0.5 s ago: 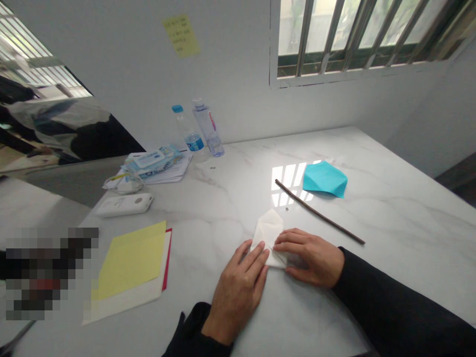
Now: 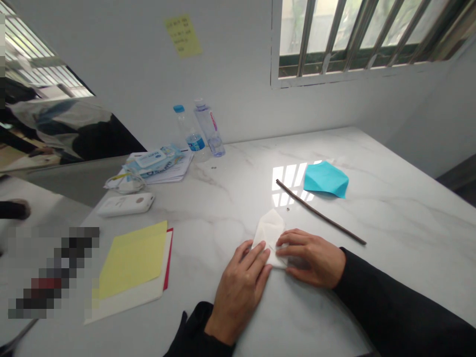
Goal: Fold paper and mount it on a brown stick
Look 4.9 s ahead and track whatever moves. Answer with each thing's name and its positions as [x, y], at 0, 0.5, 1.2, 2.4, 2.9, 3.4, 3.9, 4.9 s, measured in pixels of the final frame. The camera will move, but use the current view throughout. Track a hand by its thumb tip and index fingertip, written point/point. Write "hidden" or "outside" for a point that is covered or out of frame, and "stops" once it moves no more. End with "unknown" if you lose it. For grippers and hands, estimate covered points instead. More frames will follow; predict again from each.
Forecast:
right hand: [290, 271]/[275, 259] [290, 271]/[276, 260] [281, 224]/[277, 206] [271, 222]/[279, 226] [273, 220]/[276, 226] [274, 230]/[266, 233] [275, 236]/[268, 239] [285, 232]/[275, 224]

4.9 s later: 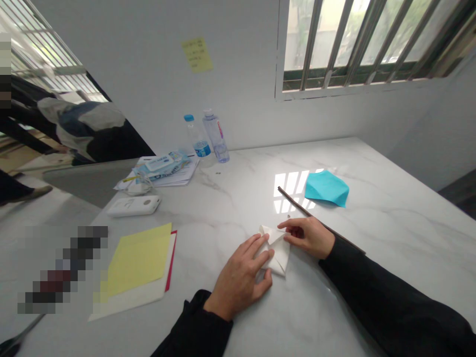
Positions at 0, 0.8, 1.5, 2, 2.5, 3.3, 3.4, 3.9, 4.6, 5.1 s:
right hand: [286, 238]/[277, 231] [286, 229]/[276, 217] [279, 226]/[265, 216] [288, 231]/[284, 217] [287, 235]/[284, 230] [273, 226]/[276, 229] [272, 226]/[271, 227] [275, 233]/[268, 234] [281, 241]/[273, 244] [290, 216]/[286, 214]

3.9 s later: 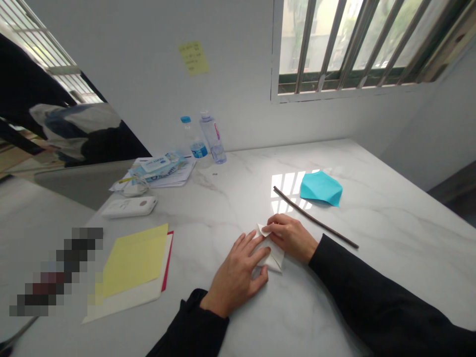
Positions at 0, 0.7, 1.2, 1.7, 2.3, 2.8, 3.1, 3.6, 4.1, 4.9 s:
white paper sheet: [271, 249] [270, 251] [270, 249] [272, 249] [269, 248] [269, 249] [268, 249] [269, 247] [270, 244] [269, 234]
tiny metal pin: [283, 213] [283, 213] [283, 213] [282, 216] [267, 236] [263, 237] [263, 236] [273, 226] [290, 236] hidden
left hand: [263, 267]/[273, 253] [262, 267]/[274, 253] [262, 267]/[274, 253] [263, 268]/[274, 254] [263, 266]/[273, 251] [265, 266]/[274, 252] [265, 266]/[273, 253] [269, 267]/[273, 253] [268, 263]/[273, 251] [259, 243]/[267, 229]
right hand: [270, 233]/[264, 234] [276, 241]/[268, 243] [285, 216]/[281, 214] [284, 216]/[283, 218] [271, 240]/[271, 242] [268, 239]/[269, 242] [269, 240]/[270, 241] [276, 228]/[278, 232] [287, 232]/[291, 234] [284, 225]/[287, 227]

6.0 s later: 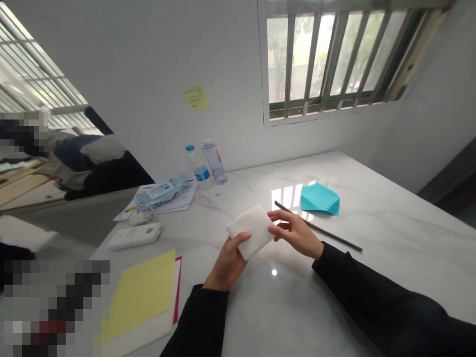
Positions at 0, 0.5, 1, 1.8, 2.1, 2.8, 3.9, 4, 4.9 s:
white paper sheet: [251, 231] [262, 224] [266, 227] [276, 238] [271, 235] [276, 243] [266, 236] [263, 233] [270, 239]
left hand: [251, 230]/[255, 218] [250, 223]/[243, 215] [248, 225]/[245, 220] [258, 230]/[256, 223] [257, 230]/[253, 216] [262, 231]/[252, 214] [256, 229]/[254, 223] [252, 226]/[249, 222] [255, 232]/[254, 225]
right hand: [269, 228]/[265, 219] [276, 225]/[278, 225] [274, 230]/[278, 222] [278, 232]/[273, 223] [282, 223]/[278, 212] [280, 223]/[280, 218] [282, 218]/[284, 221] [283, 216]/[286, 218] [282, 220]/[282, 220]

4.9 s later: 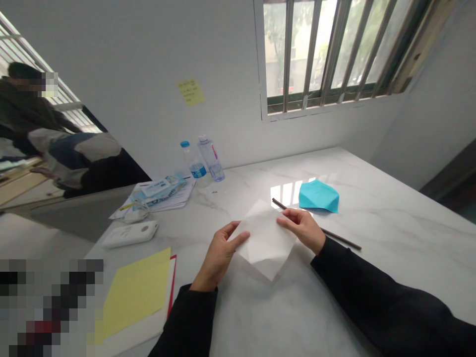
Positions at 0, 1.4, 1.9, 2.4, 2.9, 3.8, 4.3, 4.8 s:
white paper sheet: [266, 239] [267, 267] [263, 270] [255, 265] [256, 268] [263, 272] [257, 274] [260, 277]
left hand: [250, 232]/[250, 225] [259, 283]/[266, 277] [246, 256]/[241, 233] [241, 253]/[235, 233] [244, 254]/[250, 246] [244, 249]/[248, 241] [244, 254]/[240, 240] [244, 259]/[247, 247]
right hand: [278, 220]/[278, 220] [279, 238]/[272, 226] [277, 244]/[272, 231] [278, 247]/[273, 244] [278, 249]/[265, 243] [278, 247]/[264, 233] [275, 262]/[265, 256] [269, 249]/[266, 250]

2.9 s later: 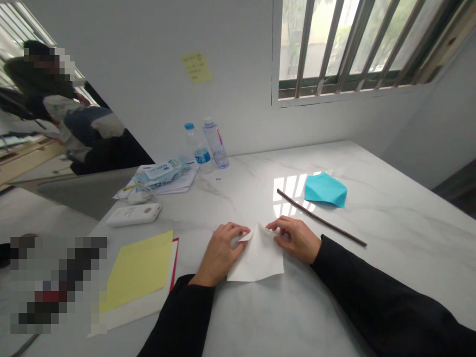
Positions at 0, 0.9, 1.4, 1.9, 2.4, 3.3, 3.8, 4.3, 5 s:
white paper sheet: [257, 255] [263, 259] [258, 261] [260, 264] [261, 267] [264, 274] stops
left hand: [245, 241]/[251, 234] [245, 236]/[249, 229] [245, 240]/[241, 227] [245, 245]/[248, 234] [244, 246]/[247, 238] [255, 274]/[263, 252] [255, 276]/[264, 256] stops
right hand: [279, 239]/[267, 232] [279, 236]/[267, 221] [276, 251]/[266, 245] [270, 237]/[267, 239] [273, 241]/[265, 241] [276, 249]/[266, 247] [279, 242]/[271, 241] [277, 251]/[262, 248] [277, 252]/[264, 250]

